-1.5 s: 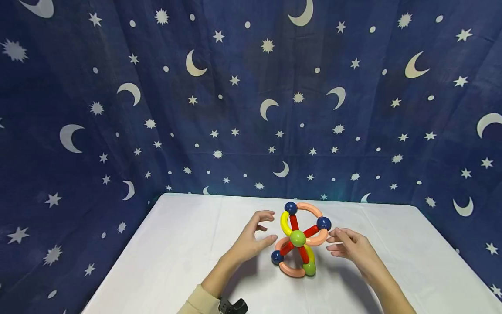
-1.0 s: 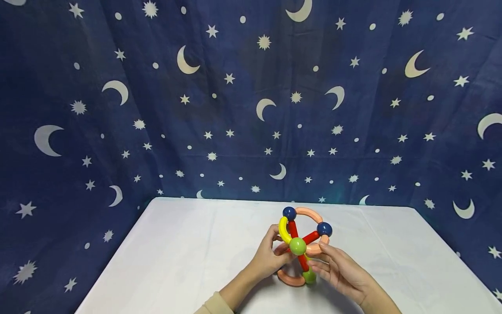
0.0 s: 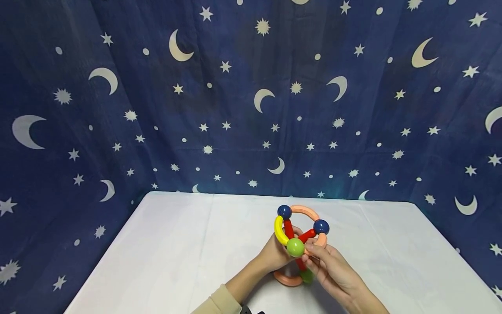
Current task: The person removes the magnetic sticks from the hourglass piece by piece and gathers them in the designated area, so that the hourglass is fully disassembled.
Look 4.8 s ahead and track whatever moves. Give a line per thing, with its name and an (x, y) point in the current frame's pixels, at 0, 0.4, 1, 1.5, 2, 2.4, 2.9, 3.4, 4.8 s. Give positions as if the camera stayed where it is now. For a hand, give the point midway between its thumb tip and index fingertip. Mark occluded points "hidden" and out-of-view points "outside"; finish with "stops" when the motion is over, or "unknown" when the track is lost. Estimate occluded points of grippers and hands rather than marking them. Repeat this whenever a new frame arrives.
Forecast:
peach curved magnetic stick: (319, 243) (317, 243) (317, 243) (318, 246) (320, 247) (323, 248) (333, 244) (334, 239) (348, 249)
right hand: (307, 244) (305, 247) (306, 248) (305, 254) (309, 257) (313, 259) (326, 250) (328, 237) (346, 233)

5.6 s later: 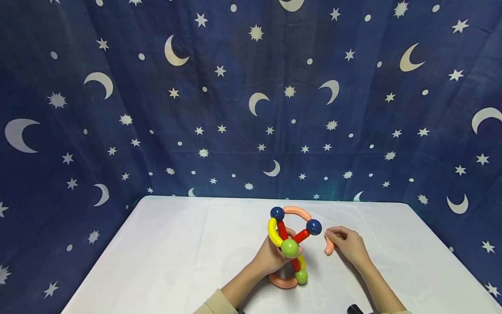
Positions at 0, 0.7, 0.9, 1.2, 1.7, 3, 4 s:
right hand: (330, 234) (327, 241) (327, 244) (329, 244) (331, 229) (313, 228) (313, 228)

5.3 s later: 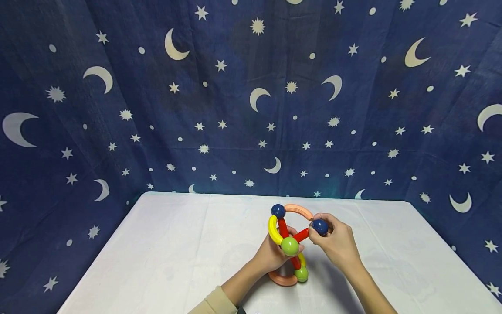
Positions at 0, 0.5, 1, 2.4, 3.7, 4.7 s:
dark blue magnetic ball: (320, 227) (325, 225) (346, 219) (345, 231) hidden (345, 233)
right hand: (313, 226) (316, 225) (344, 218) (349, 233) (311, 208) (286, 210)

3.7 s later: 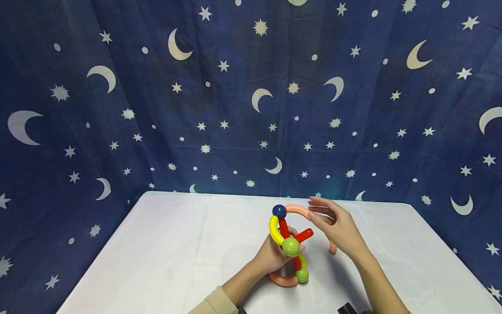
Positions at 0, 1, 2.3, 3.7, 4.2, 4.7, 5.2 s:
peach curved magnetic stick: (300, 210) (299, 211) (330, 215) (320, 241) (321, 239) (325, 237) (326, 236)
right hand: (312, 208) (288, 210) (323, 204) (319, 232) (316, 243) (323, 242) (302, 229)

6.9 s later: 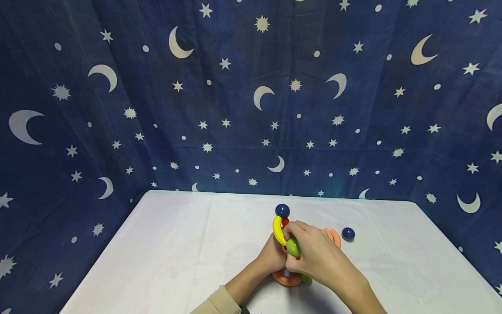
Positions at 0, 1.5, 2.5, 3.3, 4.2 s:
green magnetic ball: (294, 247) (295, 246) (317, 235) (366, 227) (362, 234)
right hand: (292, 251) (295, 251) (311, 240) (365, 228) (364, 235)

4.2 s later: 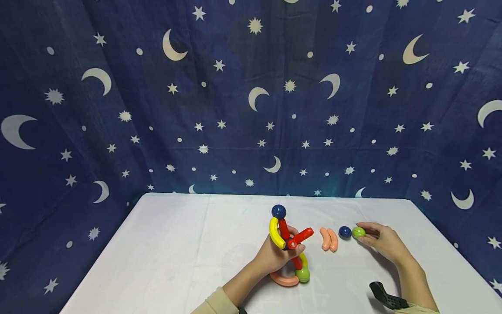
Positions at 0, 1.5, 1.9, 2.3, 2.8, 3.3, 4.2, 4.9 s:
yellow curved magnetic stick: (275, 234) (275, 234) (274, 233) (277, 234) (286, 229) (293, 226) (290, 226) (294, 224)
right hand: (360, 234) (285, 232) (277, 235) (280, 235) (289, 233) (293, 229) (289, 226) (289, 226)

